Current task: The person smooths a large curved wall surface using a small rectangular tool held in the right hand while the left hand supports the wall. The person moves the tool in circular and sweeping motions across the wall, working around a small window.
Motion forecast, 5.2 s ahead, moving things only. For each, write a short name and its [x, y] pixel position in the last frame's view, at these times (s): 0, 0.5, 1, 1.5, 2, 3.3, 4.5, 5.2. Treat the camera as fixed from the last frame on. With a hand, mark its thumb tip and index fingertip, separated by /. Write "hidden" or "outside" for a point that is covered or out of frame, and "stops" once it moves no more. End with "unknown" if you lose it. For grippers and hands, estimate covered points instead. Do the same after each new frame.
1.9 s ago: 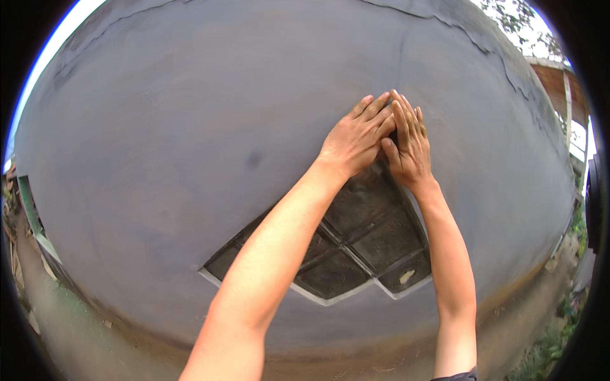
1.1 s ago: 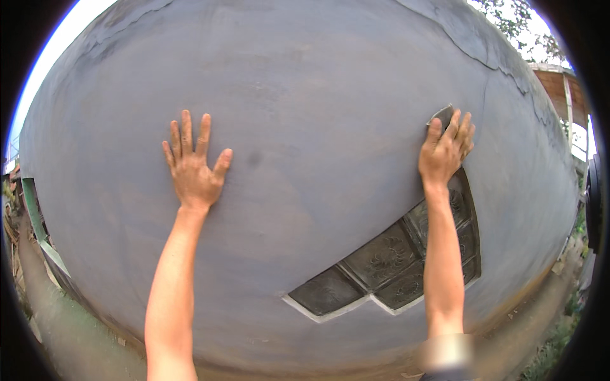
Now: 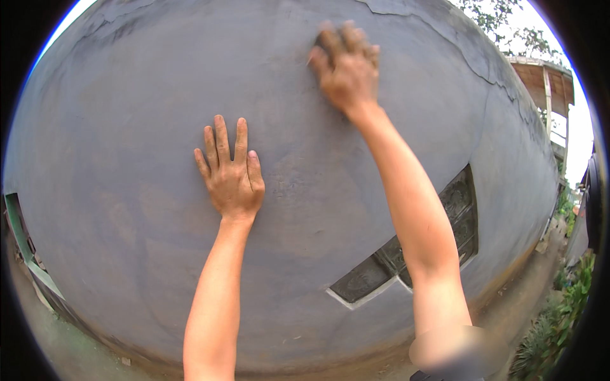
small dark rectangular sanding pad: [335, 48] [338, 31] [379, 111] [449, 160] [447, 154] [264, 241] [274, 111] [221, 140]
left hand: [246, 152]/[239, 121] [237, 158]/[227, 127] [262, 167]/[255, 136] [269, 183]/[246, 152] [305, 226]/[291, 195] [239, 262]/[228, 238] [201, 172]/[186, 140] [172, 158]/[158, 127]
right hand: [297, 67]/[304, 38] [307, 40]/[319, 14] [357, 123]/[375, 95] [433, 164]/[451, 148] [432, 162]/[446, 143] [269, 231]/[268, 206] [264, 128]/[267, 95] [225, 142]/[215, 116]

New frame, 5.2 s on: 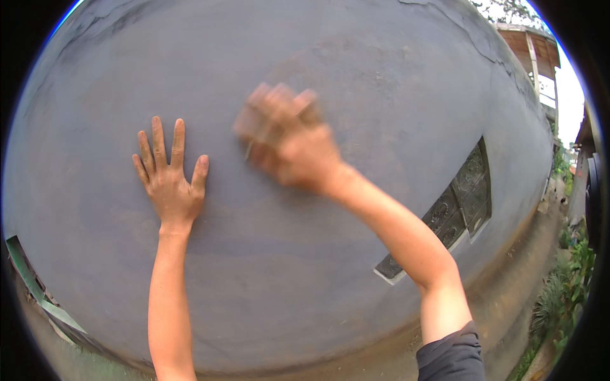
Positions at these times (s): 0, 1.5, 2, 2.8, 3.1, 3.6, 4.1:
small dark rectangular sanding pad: [267, 129] [233, 147] [235, 143] [175, 146] [164, 227] [129, 160] [158, 39]
left hand: [205, 156]/[183, 122] [188, 165]/[160, 133] [190, 179]/[179, 143] [141, 166]/[130, 136] [131, 190]/[124, 160] [98, 175]/[81, 145] [90, 180]/[75, 153]
right hand: [269, 131]/[258, 102] [239, 166]/[221, 142] [237, 168]/[223, 142] [184, 174]/[158, 160] [171, 223]/[145, 212] [139, 174]/[117, 164] [151, 63]/[149, 38]

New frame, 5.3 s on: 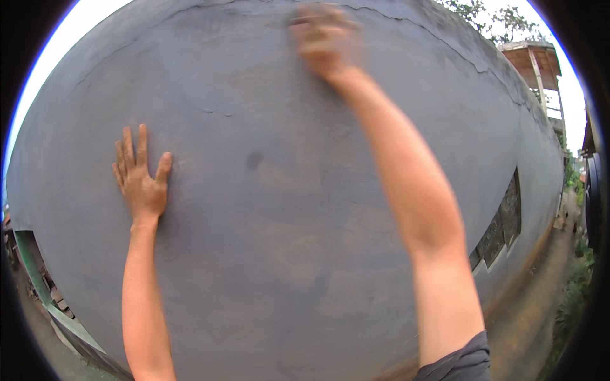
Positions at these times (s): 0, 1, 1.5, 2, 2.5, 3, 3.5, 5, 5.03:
small dark rectangular sanding pad: [313, 25] [320, 27] [223, 23] [123, 96] [140, 116] [133, 173] [120, 122] [99, 144] [109, 126]
left hand: [174, 154]/[147, 126] [121, 175]/[103, 151] [111, 180]/[95, 156] [112, 181]/[100, 158] [126, 207]/[108, 183] [114, 216]/[98, 188] [84, 184]/[72, 161] [80, 200]/[73, 180] [81, 200]/[73, 180]
right hand: [297, 34]/[298, 13] [302, 20]/[323, 3] [207, 28]/[219, 10] [118, 107]/[121, 88] [144, 121]/[137, 99] [140, 162]/[124, 147] [121, 136]/[116, 114] [100, 170]/[99, 147] [108, 145]/[111, 120]

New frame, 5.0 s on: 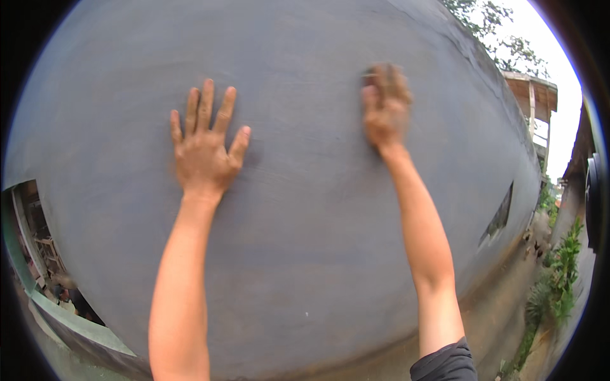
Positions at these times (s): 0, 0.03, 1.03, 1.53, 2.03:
small dark rectangular sanding pad: [377, 83] [399, 79] [227, 107] [230, 143] [227, 121]
left hand: [241, 127]/[232, 92] [246, 128]/[237, 93] [181, 145]/[166, 114] [168, 153]/[152, 123] [172, 152]/[158, 120]
right hand: [340, 103]/[344, 78] [372, 87]/[382, 68] [242, 110]/[225, 85] [237, 154]/[216, 131] [231, 145]/[217, 118]

